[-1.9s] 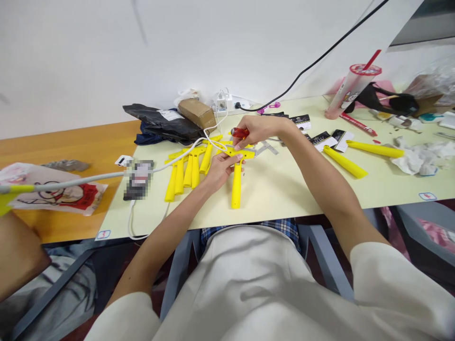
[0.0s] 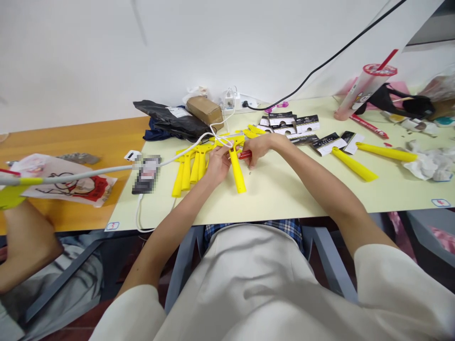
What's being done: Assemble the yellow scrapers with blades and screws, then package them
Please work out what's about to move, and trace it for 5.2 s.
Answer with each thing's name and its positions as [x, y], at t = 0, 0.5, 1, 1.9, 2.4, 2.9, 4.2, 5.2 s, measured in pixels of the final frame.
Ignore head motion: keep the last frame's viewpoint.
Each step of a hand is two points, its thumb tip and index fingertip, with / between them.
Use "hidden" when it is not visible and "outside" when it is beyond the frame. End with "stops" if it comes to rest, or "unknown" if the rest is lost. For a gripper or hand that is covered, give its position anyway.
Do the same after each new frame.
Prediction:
red-handled screwdriver: [252, 153] [251, 152] [252, 147] [254, 136] [256, 134] [256, 136] [273, 97] [269, 102]
yellow scraper: [236, 166] [236, 165] [236, 165] [243, 170] [243, 171] [243, 171] stops
left hand: [235, 140]/[230, 144] [234, 140]/[230, 143] [235, 140]/[230, 144] [245, 149]/[241, 149] [246, 149]/[241, 150] [246, 150]/[243, 151] [249, 153]/[245, 154] [249, 153]/[245, 154]
right hand: [250, 174]/[250, 164] [245, 173]/[247, 159] [248, 161]/[251, 153] [246, 150]/[251, 146] [248, 150]/[251, 145] [248, 153]/[252, 147] [258, 41]/[265, 102] [251, 47]/[271, 100]

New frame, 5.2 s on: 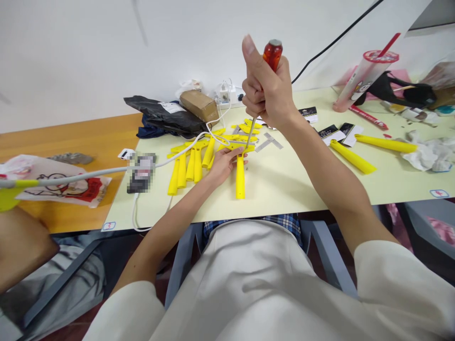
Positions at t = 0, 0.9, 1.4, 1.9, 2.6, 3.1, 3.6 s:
red-handled screwdriver: [261, 92] [243, 97] [259, 94] [289, 75] [248, 137] [247, 140] [275, 131]
yellow scraper: [240, 170] [240, 170] [238, 170] [235, 164] [226, 161] [226, 159] [232, 159]
yellow scraper clamp plate: [241, 148] [240, 147] [240, 147] [238, 141] hidden hidden [246, 135]
left hand: [245, 148]/[241, 149] [244, 148]/[241, 147] [243, 148]/[239, 148] [236, 141]/[232, 143] [223, 133]/[221, 136] [223, 132]/[221, 137] [232, 133]/[229, 136]
right hand: [238, 28]/[264, 91] [227, 86]/[238, 103] [253, 88]/[246, 65] [265, 56]/[266, 34] [242, 153]/[243, 147] [241, 154]/[241, 151] [246, 122]/[253, 125]

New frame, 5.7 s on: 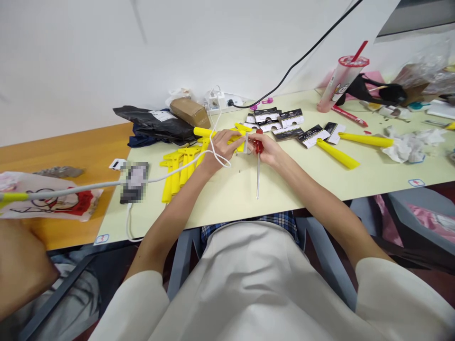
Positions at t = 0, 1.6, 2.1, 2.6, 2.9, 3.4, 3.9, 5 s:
red-handled screwdriver: [259, 159] [257, 161] [257, 160] [257, 158] [257, 160] [257, 160] hidden [271, 134]
yellow scraper: [220, 136] [221, 142] [222, 141] [224, 140] [224, 140] [225, 140] [224, 139] [228, 151]
thin metal blade: [246, 144] [242, 146] [241, 141] [243, 140] [244, 139] [243, 139] [246, 138] [242, 126]
left hand: [234, 142]/[245, 141] [233, 146]/[241, 143] [237, 144]/[243, 136] [237, 145]/[242, 135] [237, 145]/[241, 135] [238, 144]/[241, 134] [236, 143]/[243, 133] [243, 134]/[240, 127]
right hand: [245, 136]/[246, 130] [243, 145]/[244, 137] [243, 140]/[240, 134] [241, 140]/[240, 135] [239, 137]/[241, 134] [241, 140]/[241, 134] unknown

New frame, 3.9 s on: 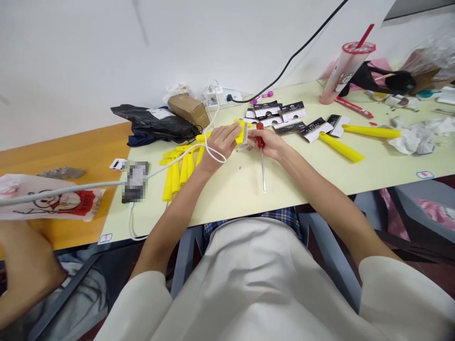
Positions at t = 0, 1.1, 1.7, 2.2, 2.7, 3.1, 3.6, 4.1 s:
red-handled screwdriver: hidden [272, 129] [247, 124] [254, 120] [255, 123] [252, 123] [249, 120] [251, 117]
yellow scraper: [224, 135] [228, 147] [230, 165] [230, 166] [232, 164] stops
thin metal blade: [246, 134] [241, 120] hidden hidden hidden hidden hidden hidden
left hand: [236, 139]/[242, 128] [242, 129]/[239, 122] [240, 143]/[235, 140] [238, 141]/[232, 145] [239, 141]/[231, 145] [238, 142]/[231, 148] stops

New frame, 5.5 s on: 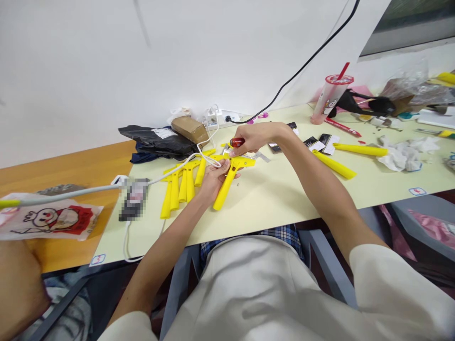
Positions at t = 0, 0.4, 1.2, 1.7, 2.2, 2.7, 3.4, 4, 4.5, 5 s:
red-handled screwdriver: [246, 143] [246, 141] [247, 139] [267, 138] [254, 145] [237, 149] [237, 151] [235, 152] [236, 152] [236, 148]
yellow scraper clamp plate: hidden hidden hidden [235, 143] [233, 153] [234, 158] stops
left hand: [232, 161]/[229, 163] [231, 159]/[229, 162] [229, 157]/[228, 159] [225, 156]/[225, 157] [227, 158]/[230, 158] stops
right hand: [231, 160]/[247, 150] [231, 158]/[247, 145] [229, 154]/[246, 145] [242, 136]/[245, 128] [233, 149]/[233, 148] [231, 156]/[235, 154] [233, 161]/[237, 157] [230, 161]/[235, 157] [232, 162]/[237, 157] [229, 158]/[235, 156]

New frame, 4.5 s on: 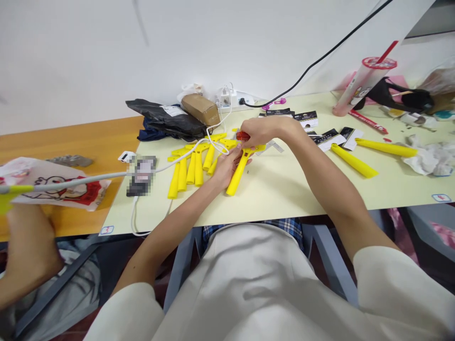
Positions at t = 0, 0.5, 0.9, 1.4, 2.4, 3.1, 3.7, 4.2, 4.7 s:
red-handled screwdriver: [251, 137] [252, 133] [253, 132] [251, 135] [250, 138] [255, 133] [300, 69] [271, 96] [275, 93]
left hand: [243, 144]/[245, 145] [241, 143]/[243, 143] [242, 142]/[243, 144] [241, 142]/[244, 144] [243, 146]/[243, 146] [247, 148]/[245, 148] [250, 152]/[249, 152] stops
right hand: [245, 148]/[252, 143] [243, 143]/[250, 142] [244, 144]/[247, 144] [244, 144]/[250, 142] [244, 143]/[248, 142] [248, 143]/[254, 137] outside/[285, 68] outside/[271, 84] outside/[273, 82]

